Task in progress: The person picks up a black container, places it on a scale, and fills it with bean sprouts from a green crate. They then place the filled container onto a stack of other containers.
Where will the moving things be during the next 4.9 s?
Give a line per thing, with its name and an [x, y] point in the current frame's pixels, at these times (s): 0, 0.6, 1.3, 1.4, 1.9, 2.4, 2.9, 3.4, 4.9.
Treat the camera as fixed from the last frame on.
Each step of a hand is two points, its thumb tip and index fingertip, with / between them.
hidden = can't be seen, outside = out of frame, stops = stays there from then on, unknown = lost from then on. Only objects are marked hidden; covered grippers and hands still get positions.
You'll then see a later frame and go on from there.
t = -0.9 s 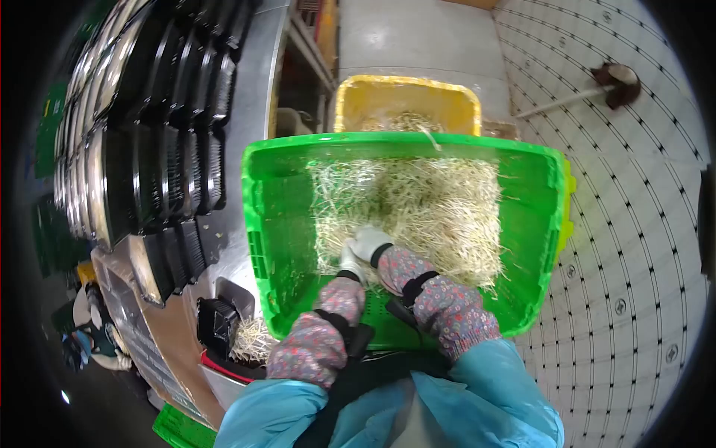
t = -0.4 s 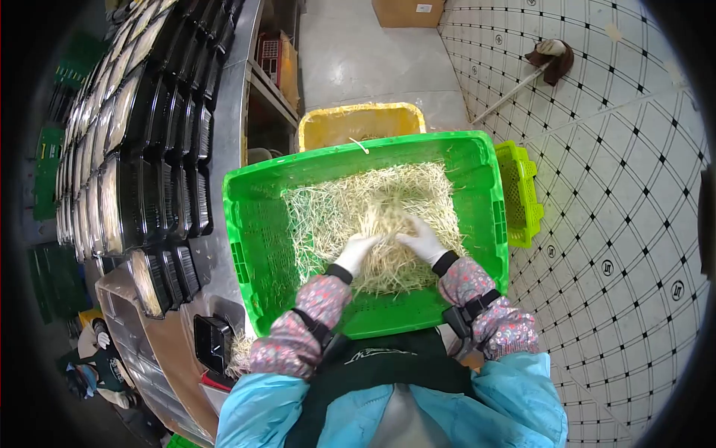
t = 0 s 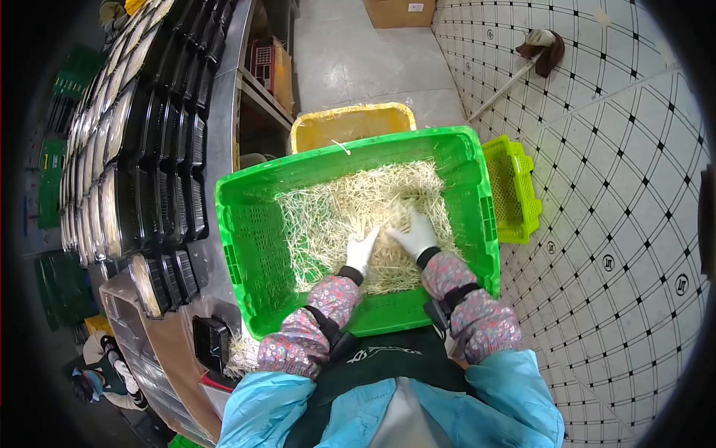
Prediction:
handful of bean sprouts: hidden hidden hidden hidden hidden hidden hidden [396, 210] [408, 230]
left hand: [376, 228]/[370, 226] [362, 229]/[341, 212] [377, 274]/[375, 227] [382, 263]/[373, 222] [360, 273]/[364, 250] [389, 239]/[391, 185] [388, 250]/[392, 225] [371, 255]/[369, 259] [206, 364]/[211, 359]
right hand: [391, 231]/[409, 211] [399, 174]/[409, 158] [413, 271]/[397, 228] [410, 254]/[399, 219] [410, 204]/[415, 190] [414, 234]/[411, 191] [423, 194]/[422, 178] [388, 230]/[402, 198] [409, 248]/[407, 211]

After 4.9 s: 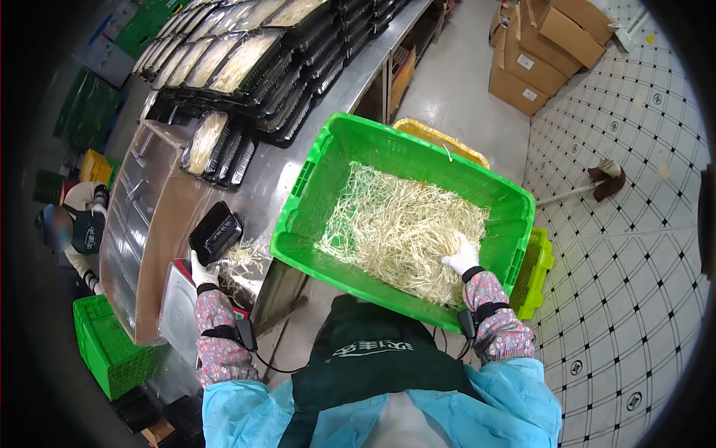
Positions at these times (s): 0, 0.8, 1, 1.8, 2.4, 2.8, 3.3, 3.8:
black plastic tray: [216, 233] [168, 267] [167, 302] [175, 312] stops
handful of bean sprouts: [447, 248] [192, 268] [166, 311] [173, 310] stops
small tuft of bean sprouts: hidden hidden hidden hidden [168, 256] [167, 251] [165, 307] [203, 256]
left hand: [194, 249]/[199, 250] [166, 289]/[148, 274] [159, 320]/[153, 307] [170, 327]/[158, 318] [159, 341]/[149, 333] [149, 357]/[141, 349] [167, 329]/[154, 321] [161, 337]/[139, 329]
right hand: [443, 260]/[456, 232] [193, 268]/[186, 260] [167, 308]/[152, 301] [178, 302]/[170, 293] [175, 255]/[180, 252] [173, 246]/[175, 245] [165, 306]/[162, 302] [205, 259]/[198, 250]

